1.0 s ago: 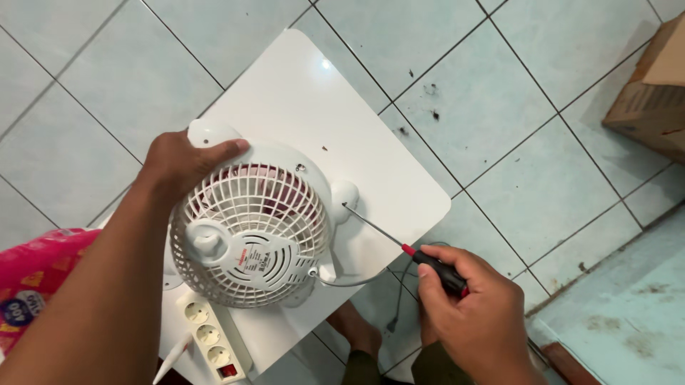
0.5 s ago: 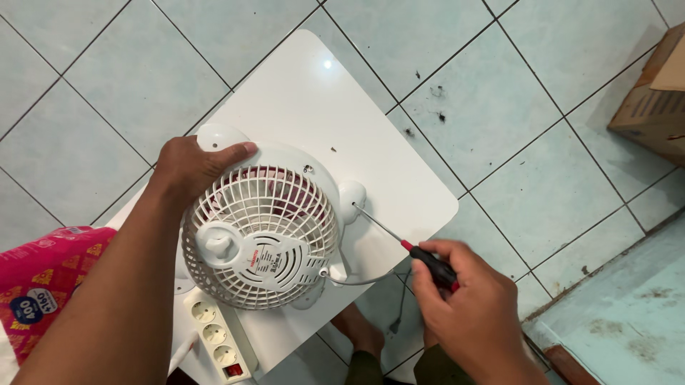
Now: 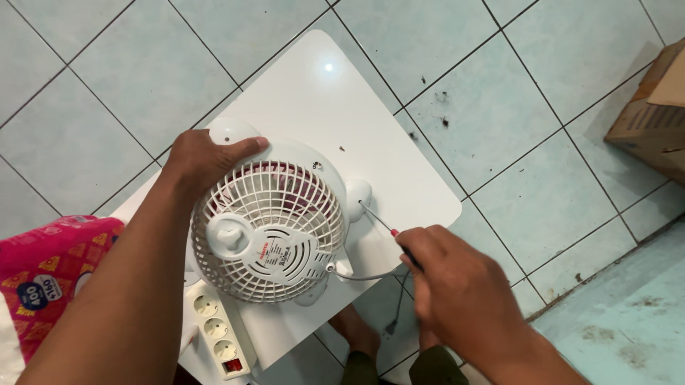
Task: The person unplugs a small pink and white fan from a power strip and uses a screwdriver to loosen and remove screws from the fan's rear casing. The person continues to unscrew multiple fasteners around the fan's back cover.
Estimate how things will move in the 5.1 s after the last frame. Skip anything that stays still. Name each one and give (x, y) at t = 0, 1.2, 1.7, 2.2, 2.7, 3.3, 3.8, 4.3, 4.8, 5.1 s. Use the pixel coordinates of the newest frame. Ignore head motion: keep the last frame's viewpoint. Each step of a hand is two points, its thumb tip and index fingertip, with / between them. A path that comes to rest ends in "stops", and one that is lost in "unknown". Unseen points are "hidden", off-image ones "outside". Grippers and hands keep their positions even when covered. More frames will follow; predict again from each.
black and red screwdriver: (396, 234) (375, 219) (383, 230) (372, 225) (373, 226) (372, 221) (375, 224) (372, 226) (370, 224) (374, 229)
left hand: (265, 146)/(242, 162) (261, 143)/(211, 121) (365, 221)/(375, 211) (359, 219)/(372, 208) (360, 215)/(367, 209) (364, 206)/(351, 216) (358, 213)/(361, 209) (359, 212)/(359, 212) (359, 212)/(355, 214) (359, 216)/(368, 205)
right hand: (407, 258)/(407, 245) (414, 258)/(400, 249) (372, 264)/(385, 224) (371, 255)/(371, 226) (375, 254)/(380, 224) (363, 248)/(381, 214) (367, 252)/(388, 208) (360, 252)/(381, 215) (362, 252)/(370, 217) (383, 244)/(371, 217)

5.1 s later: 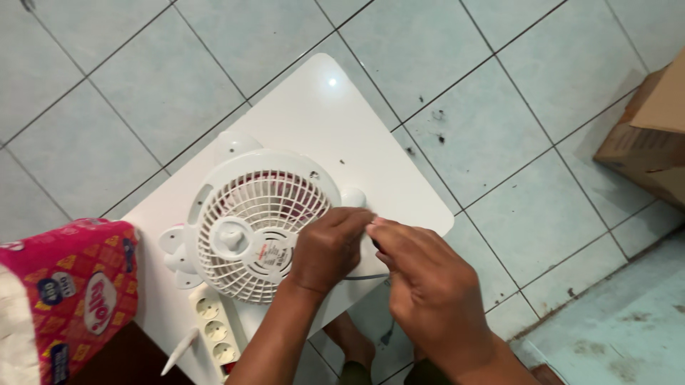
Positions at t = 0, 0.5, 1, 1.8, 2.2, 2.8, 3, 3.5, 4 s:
black and red screwdriver: (375, 237) (372, 237) (370, 229) (371, 231) (376, 221) (385, 228) (402, 233) stops
left hand: (360, 225)/(368, 215) (366, 217)/(350, 228) (361, 218)/(355, 219) (360, 219)/(354, 219) (367, 213)/(358, 210) (382, 222)/(405, 219) (394, 216)/(406, 214) (389, 217)/(403, 220) (400, 238)/(411, 227)
right hand: (384, 251)/(374, 226) (365, 251)/(386, 226) (371, 246)/(382, 221) (361, 248)/(369, 224) (366, 246)/(374, 216) (409, 263)/(390, 244) (420, 262)/(417, 232) (416, 252)/(415, 228) (429, 249)/(425, 225)

